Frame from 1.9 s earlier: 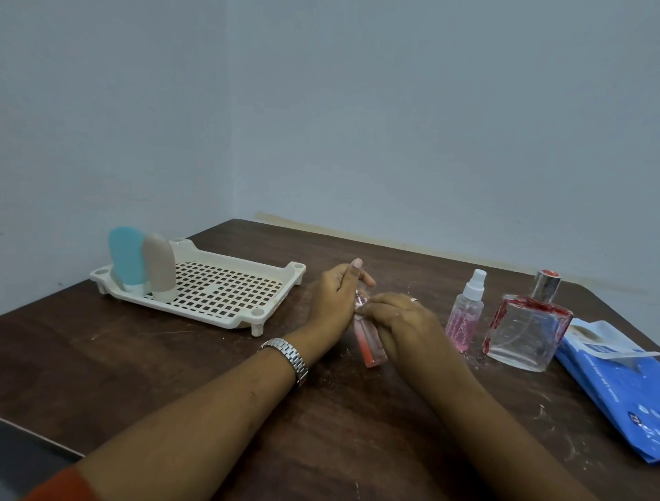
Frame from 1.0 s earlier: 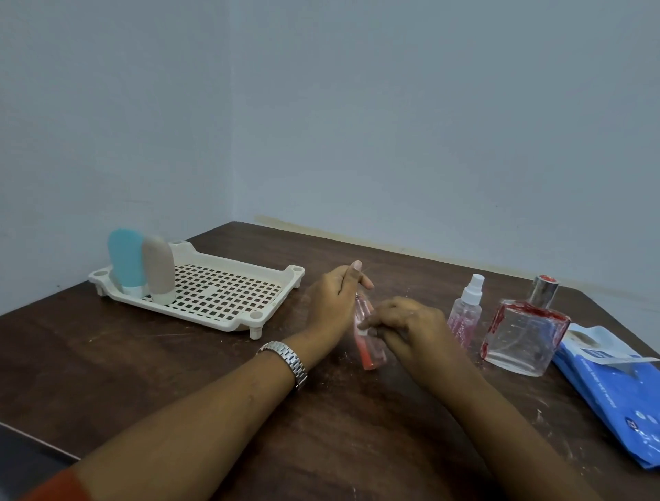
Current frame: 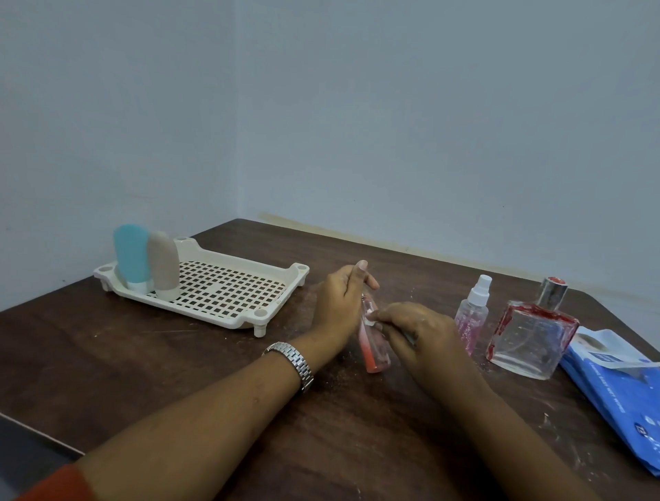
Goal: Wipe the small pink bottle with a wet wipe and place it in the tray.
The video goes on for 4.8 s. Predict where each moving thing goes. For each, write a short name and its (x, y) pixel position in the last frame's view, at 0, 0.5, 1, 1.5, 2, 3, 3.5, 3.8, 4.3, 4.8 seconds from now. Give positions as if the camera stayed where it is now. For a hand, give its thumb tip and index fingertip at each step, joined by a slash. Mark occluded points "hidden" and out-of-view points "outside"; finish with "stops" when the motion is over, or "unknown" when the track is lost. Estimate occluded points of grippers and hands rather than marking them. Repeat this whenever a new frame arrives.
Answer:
small pink bottle with silver top: (371, 335) (371, 337) (366, 333) (366, 331) (380, 344) (354, 310) (369, 298) (359, 302) (359, 304) (355, 288)
white wet wipe: (369, 319) (368, 316) (382, 369) (381, 348) (388, 315) (385, 352) (402, 324) (373, 310) (387, 337) (363, 304)
left hand: (360, 259)/(374, 286) (362, 259)/(375, 287) (351, 264)/(366, 292) (350, 263)/(364, 289) (375, 268)/(394, 289) (357, 247)/(347, 259) (375, 260)/(354, 256) (361, 263)/(354, 263) (354, 266)/(353, 271) (352, 249)/(360, 279)
right hand: (382, 325)/(369, 315) (378, 318)/(365, 311) (381, 359)/(362, 364) (385, 346)/(370, 343) (387, 316)/(384, 307) (375, 322)/(364, 314) (377, 324)/(386, 295) (376, 324)/(369, 300) (354, 342)/(355, 303) (367, 338)/(352, 299)

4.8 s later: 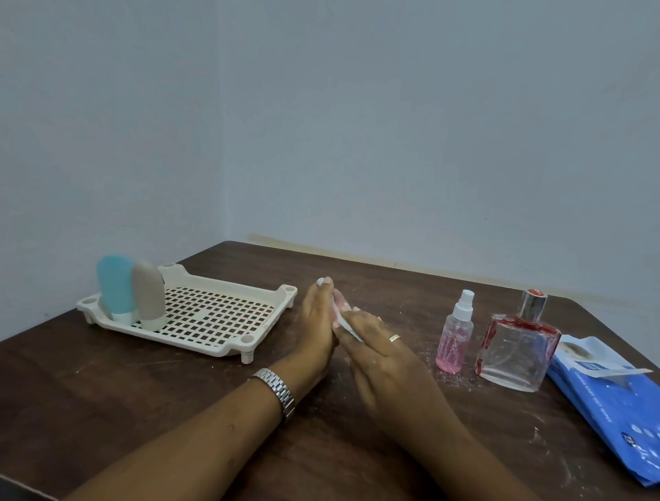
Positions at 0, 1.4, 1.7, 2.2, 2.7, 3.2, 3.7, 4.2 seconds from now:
small pink bottle with silver top: (338, 309) (358, 326) (340, 315) (353, 329) (365, 338) (346, 321) (364, 307) (377, 307)
white wet wipe: (345, 324) (372, 347) (372, 350) (372, 355) (379, 356) (375, 363) (397, 323) (425, 319)
left hand: (333, 270)/(343, 299) (353, 280)/(363, 294) (328, 273)/(340, 290) (359, 284)/(348, 309) (360, 292)/(361, 313) (327, 273)/(334, 295) (362, 287)/(351, 291) (381, 310)/(371, 298)
right hand: (352, 359)/(335, 320) (343, 341)/(356, 297) (344, 348)/(346, 303) (338, 362)/(338, 318) (337, 375)/(365, 295) (342, 358)/(345, 312) (391, 329)/(380, 290) (410, 313)/(418, 287)

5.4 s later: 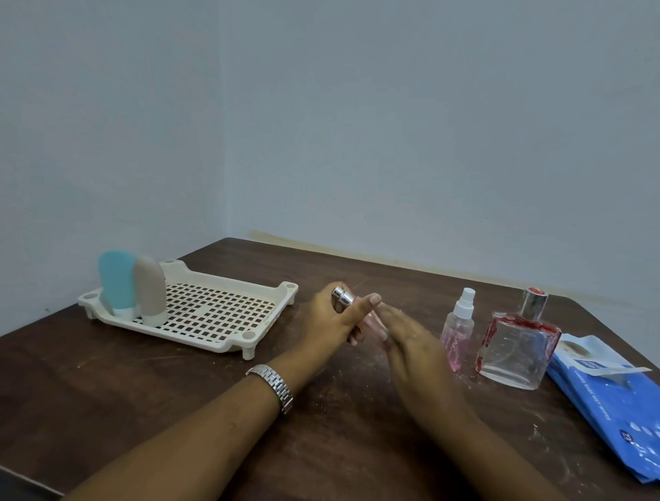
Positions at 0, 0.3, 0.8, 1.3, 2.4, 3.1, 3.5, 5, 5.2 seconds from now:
small pink bottle with silver top: (368, 319) (363, 330) (352, 321) (361, 317) (355, 311) (382, 344) (373, 331) (383, 333) (383, 334)
white wet wipe: (381, 332) (369, 336) (383, 347) (392, 347) (403, 341) (409, 321) (396, 310) (399, 336) (403, 336)
left hand: (385, 292)/(356, 305) (367, 285)/(365, 314) (329, 273)/(335, 300) (348, 276)/(354, 294) (369, 288)/(360, 288) (408, 334)/(394, 308) (408, 323)/(383, 284) (421, 363)/(377, 270) (420, 361)/(381, 277)
right hand: (383, 329)/(370, 297) (361, 340)/(355, 290) (348, 342)/(354, 323) (363, 344)/(361, 329) (380, 332)/(381, 343) (412, 305)/(391, 301) (397, 319)/(393, 294) (395, 308)/(390, 304) (400, 312)/(390, 298)

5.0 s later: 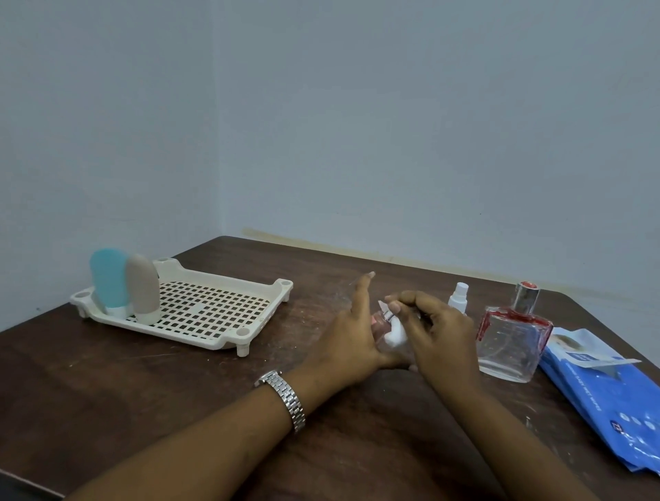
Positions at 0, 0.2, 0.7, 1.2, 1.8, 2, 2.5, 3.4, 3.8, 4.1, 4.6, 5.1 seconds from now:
white wet wipe: (394, 330) (397, 330) (386, 316) (390, 322) (396, 329) (400, 333) (396, 329) (386, 331) (408, 325) (400, 336) (397, 336) (393, 334)
left hand: (416, 356)/(372, 265) (415, 354)/(375, 272) (408, 365)/(373, 264) (409, 365)/(381, 265) (408, 364)/(371, 265) (408, 363)/(374, 265) (406, 356)/(371, 270) (403, 334)/(370, 280) (416, 339)/(384, 271) (404, 328)/(375, 266) (409, 329)/(378, 268) (391, 318)/(371, 272)
right hand: (389, 302)/(384, 298) (394, 306)/(384, 292) (384, 323)/(370, 296) (390, 303)/(398, 331) (395, 313)/(383, 301) (398, 302)/(390, 299) (395, 311)/(393, 295) (384, 315)/(378, 309) (393, 326)/(387, 315) (384, 315)/(382, 319) (397, 298)/(389, 307) (395, 309)/(392, 298)

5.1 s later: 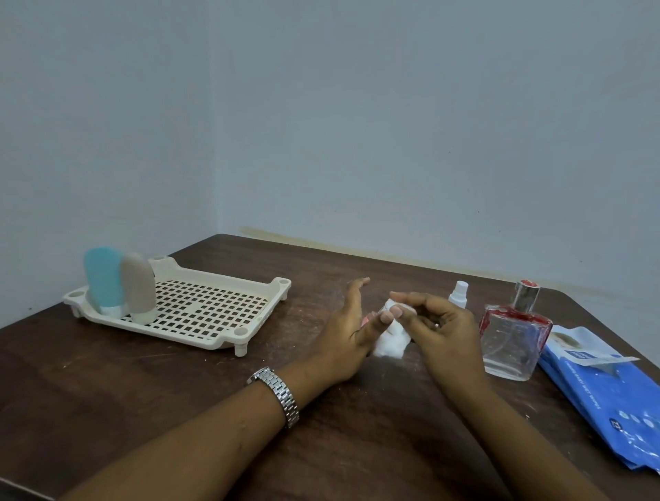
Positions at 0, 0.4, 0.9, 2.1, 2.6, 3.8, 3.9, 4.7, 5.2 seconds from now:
small pink bottle with silver top: (366, 322) (368, 326) (371, 330) (359, 329) (368, 328) (366, 307) (368, 304) (351, 312) (349, 313)
white wet wipe: (393, 333) (394, 339) (391, 344) (375, 321) (366, 305) (358, 320) (365, 314) (341, 339) (351, 337)
left hand: (391, 317)/(370, 271) (398, 325)/(369, 270) (399, 334)/(374, 273) (344, 278)/(386, 300) (345, 275)/(401, 311) (360, 287)/(381, 292) (363, 284)/(376, 286) (343, 272)/(370, 304) (350, 279)/(378, 310)
right hand: (394, 308)/(392, 297) (393, 312)/(390, 308) (391, 316)/(392, 321) (372, 319)/(373, 286) (371, 316)/(361, 303) (367, 344)/(352, 335) (377, 328)/(365, 321) (351, 337)/(335, 323) (359, 331)/(345, 319)

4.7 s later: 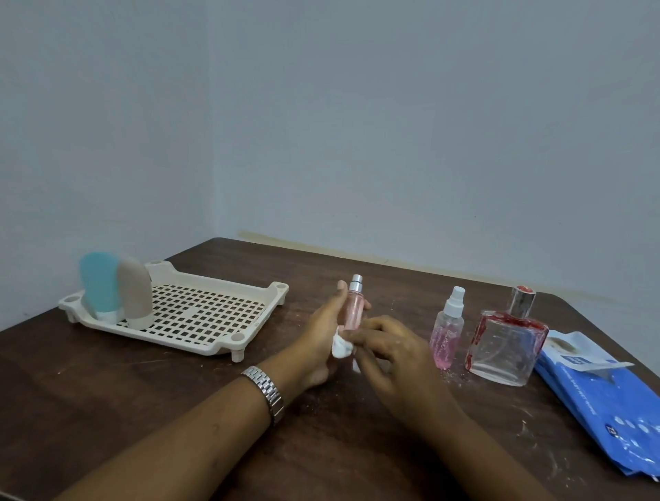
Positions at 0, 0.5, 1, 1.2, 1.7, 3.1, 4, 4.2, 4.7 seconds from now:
small pink bottle with silver top: (353, 317) (351, 318) (365, 336) (349, 318) (354, 322) (361, 338) (360, 336) (361, 333) (346, 320)
white wet wipe: (343, 345) (353, 343) (386, 328) (361, 343) (378, 335) (370, 369) (360, 392) (364, 367) (353, 359)
left hand: (344, 277)/(372, 309) (352, 284)/(381, 316) (375, 299)/(399, 319) (352, 281)/(385, 312) (359, 285)/(380, 308) (366, 300)/(380, 327) (367, 300)/(375, 329) (370, 302)/(387, 330) (343, 286)/(363, 308)
right hand: (354, 343)/(337, 328) (361, 337)/(348, 325) (388, 322)/(385, 318) (361, 337)/(351, 321) (388, 320)/(370, 308) (362, 343)/(368, 348) (356, 359)/(356, 364) (360, 336)/(365, 340) (347, 351)/(340, 343)

